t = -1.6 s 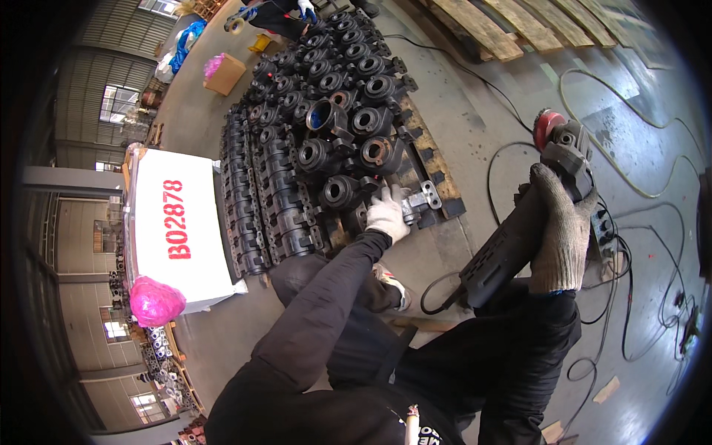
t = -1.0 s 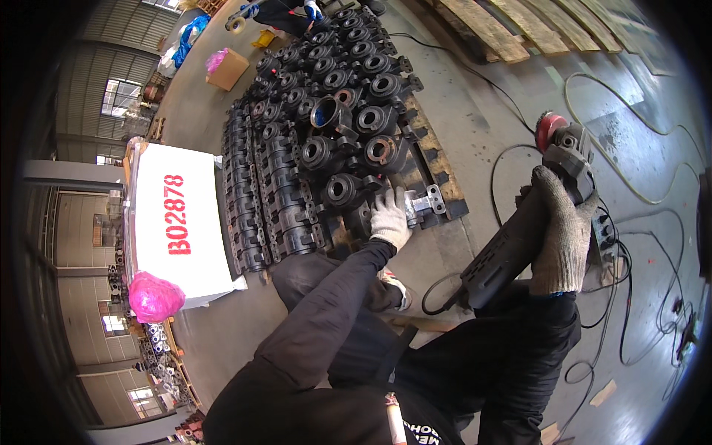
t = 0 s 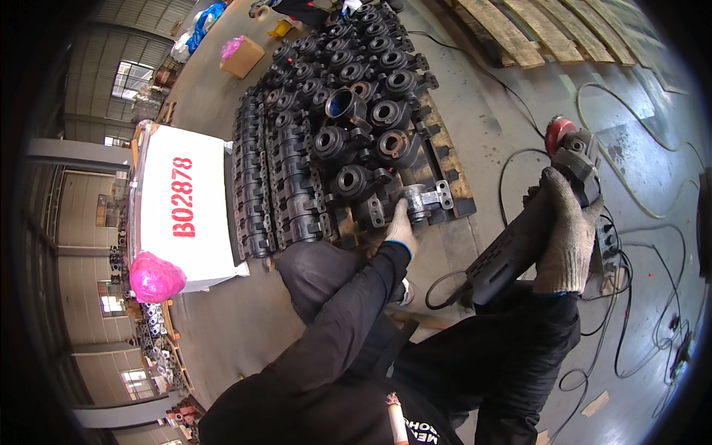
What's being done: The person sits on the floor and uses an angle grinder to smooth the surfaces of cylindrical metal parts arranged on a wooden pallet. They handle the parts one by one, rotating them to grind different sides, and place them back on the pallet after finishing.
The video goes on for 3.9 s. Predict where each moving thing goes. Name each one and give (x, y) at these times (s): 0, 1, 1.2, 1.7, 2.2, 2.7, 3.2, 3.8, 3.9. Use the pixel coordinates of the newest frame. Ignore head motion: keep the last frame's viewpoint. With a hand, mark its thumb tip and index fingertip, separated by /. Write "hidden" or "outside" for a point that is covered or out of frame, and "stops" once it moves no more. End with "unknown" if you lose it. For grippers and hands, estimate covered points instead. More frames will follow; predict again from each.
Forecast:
angle grinder with red wheel: (536, 219) (534, 220) (534, 219) (537, 222) (531, 219) (532, 212) (514, 211) (523, 215) (523, 215)
black cylindrical metal housing: (413, 204) (416, 204) (416, 205) (405, 211) (400, 218) (414, 222) (408, 221) (419, 220) (418, 219)
left hand: (404, 200)/(415, 204) (406, 179)/(426, 187) (407, 181)/(426, 187) (393, 192)/(409, 196) (387, 198)/(404, 203) (411, 202)/(415, 209) (381, 209)/(392, 206) (432, 255)/(421, 231) (431, 255)/(421, 232)
right hand: (554, 172)/(578, 180) (548, 173)/(569, 182) (550, 172)/(572, 182) (552, 175)/(576, 182) (544, 170)/(574, 176) (545, 165)/(570, 172) (522, 159)/(558, 163) (534, 168)/(565, 170) (535, 169)/(566, 171)

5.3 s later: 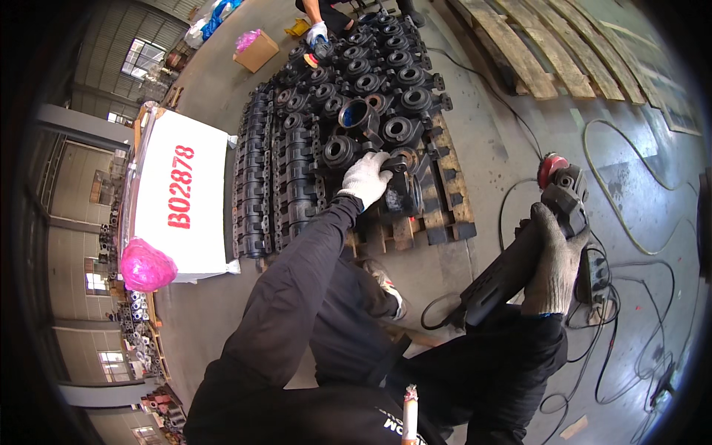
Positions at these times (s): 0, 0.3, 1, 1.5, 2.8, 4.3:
angle grinder with red wheel: (527, 247) (526, 246) (525, 250) (524, 249) (532, 257) (422, 256)
black cylindrical metal housing: (403, 191) (403, 191) (406, 195) (421, 220) (419, 236) (415, 230)
left hand: (389, 174)/(385, 156) (390, 175)/(384, 152) (405, 181)/(403, 162) (421, 228)/(409, 208) (433, 245)/(431, 249) (442, 290)/(431, 272)
right hand: (537, 208)/(567, 206) (540, 207)/(570, 207) (539, 209)/(566, 204) (540, 210)/(566, 206) (552, 214)/(576, 213) (402, 251)/(438, 228)

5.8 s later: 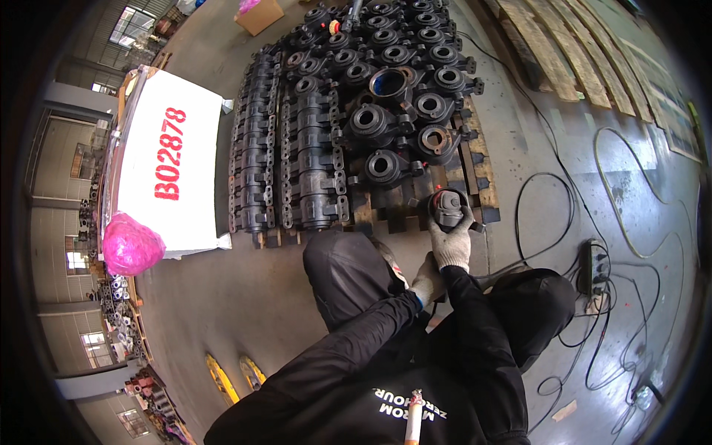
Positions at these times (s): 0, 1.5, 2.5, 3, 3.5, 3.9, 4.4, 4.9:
angle grinder with red wheel: (443, 235) (439, 231) (436, 232) (441, 234) (469, 243) (567, 230) (575, 224) (584, 227)
black cylindrical metal housing: (438, 211) (438, 211) (438, 211) (438, 211) (438, 211) (438, 211) (447, 209) (462, 207)
left hand: (453, 265)/(442, 255) (439, 256)/(444, 243) (423, 251)/(438, 249) (427, 254)/(441, 252) (473, 287)/(464, 257) (454, 247)/(454, 247) (413, 216)/(417, 195) (426, 222)/(420, 208)
right hand: (433, 220)/(467, 207) (431, 219)/(468, 202) (427, 223)/(466, 207) (433, 224)/(470, 209) (459, 228)/(499, 213) (575, 190)/(594, 187) (587, 189)/(605, 186) (599, 193)/(608, 195)

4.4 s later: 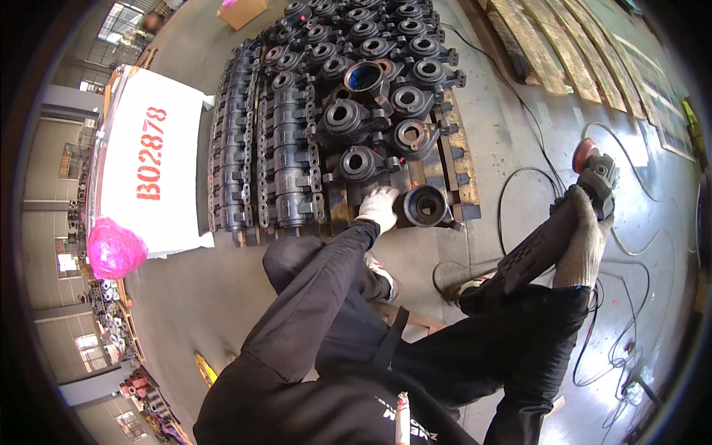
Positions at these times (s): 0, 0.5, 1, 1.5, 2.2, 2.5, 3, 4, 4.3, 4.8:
angle grinder with red wheel: (560, 226) (570, 229) (572, 235) (567, 239) (564, 241) (561, 242) (562, 243) (502, 253) (468, 256) (473, 258)
black cylindrical metal housing: (425, 207) (439, 205) (441, 205) (437, 202) (439, 203) (436, 210) (430, 205) (425, 207) stops
left hand: (392, 213)/(396, 191) (405, 219)/(398, 205) (413, 207)/(403, 198) (411, 198)/(400, 191) (413, 208)/(403, 195) (406, 226)/(397, 209) (392, 211)/(391, 196) (495, 308)/(484, 280) (463, 298)/(454, 289) (465, 297)/(451, 278)
right hand: (573, 189)/(593, 186) (587, 195)/(597, 196) (590, 202)/(599, 206) (592, 201)/(596, 204) (592, 201)/(597, 204) (589, 201)/(595, 204) (588, 202)/(600, 207) (498, 238)/(538, 222) (459, 249)/(498, 241) (463, 241)/(503, 241)

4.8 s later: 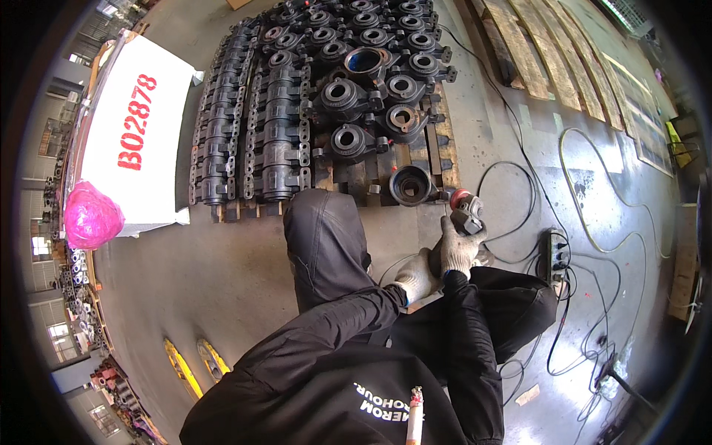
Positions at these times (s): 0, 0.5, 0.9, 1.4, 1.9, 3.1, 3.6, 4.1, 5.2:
angle grinder with red wheel: (453, 238) (445, 237) (449, 234) (450, 236) (502, 222) (537, 221) (534, 217) (537, 227) (518, 195)
lit cigarette: (415, 417) (415, 417) (415, 417) (415, 417) (415, 417) (417, 373) (320, 318) hidden (515, 372)
left hand: (443, 277)/(429, 259) (447, 282)/(443, 262) (450, 279)/(439, 260) (450, 281)/(433, 260) (445, 286)/(441, 252) (439, 411)/(436, 420) (297, 309)/(306, 297) (273, 302)/(278, 302) outside
right hand: (446, 219)/(482, 223) (438, 214)/(471, 210) (447, 213)/(476, 212) (446, 218)/(478, 217) (508, 194)/(551, 186) (553, 192)/(569, 193) (549, 188)/(565, 192) (563, 197)/(574, 205) (527, 167)/(545, 167)

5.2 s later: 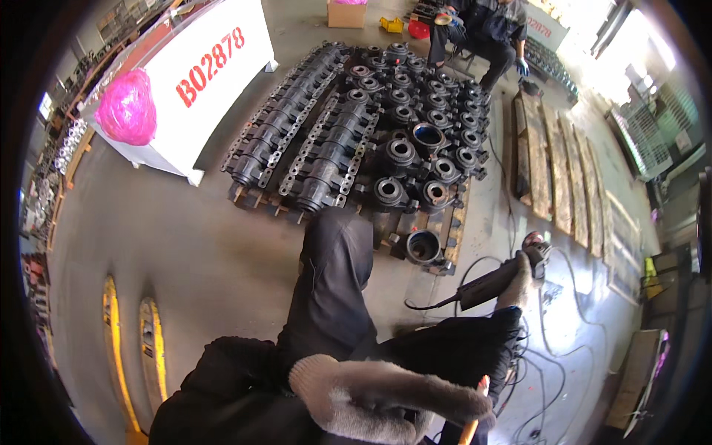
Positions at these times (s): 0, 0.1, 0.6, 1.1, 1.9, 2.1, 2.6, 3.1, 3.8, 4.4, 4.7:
angle grinder with red wheel: (504, 276) (501, 276) (496, 288) (496, 262) (516, 276) (526, 272) (526, 235) (531, 223) (517, 230) (432, 146) (415, 146)
lit cigarette: (475, 412) (506, 410) (501, 434) (524, 368) stops
low wooden stool: hidden hidden hidden hidden hidden hidden (386, 354) (397, 339) (410, 330) (424, 320) (424, 320)
left hand: (407, 436)/(476, 410) outside/(470, 437) (414, 395)/(484, 381) (471, 288)/(482, 252) (396, 321)/(394, 324) (375, 369)/(371, 374) (397, 379)/(393, 384) (424, 367)/(428, 368) (500, 275)/(491, 231) (454, 173)/(439, 157) (434, 165)/(422, 156)
right hand: (518, 255)/(529, 261) (513, 254)/(528, 259) (507, 264)/(529, 273) (494, 249)/(528, 246) (529, 258)/(551, 263) (533, 249)/(551, 255) (530, 211)/(545, 219) (535, 201)/(545, 199) (517, 211)/(549, 198) (448, 248)/(452, 236) (420, 279)/(422, 262)

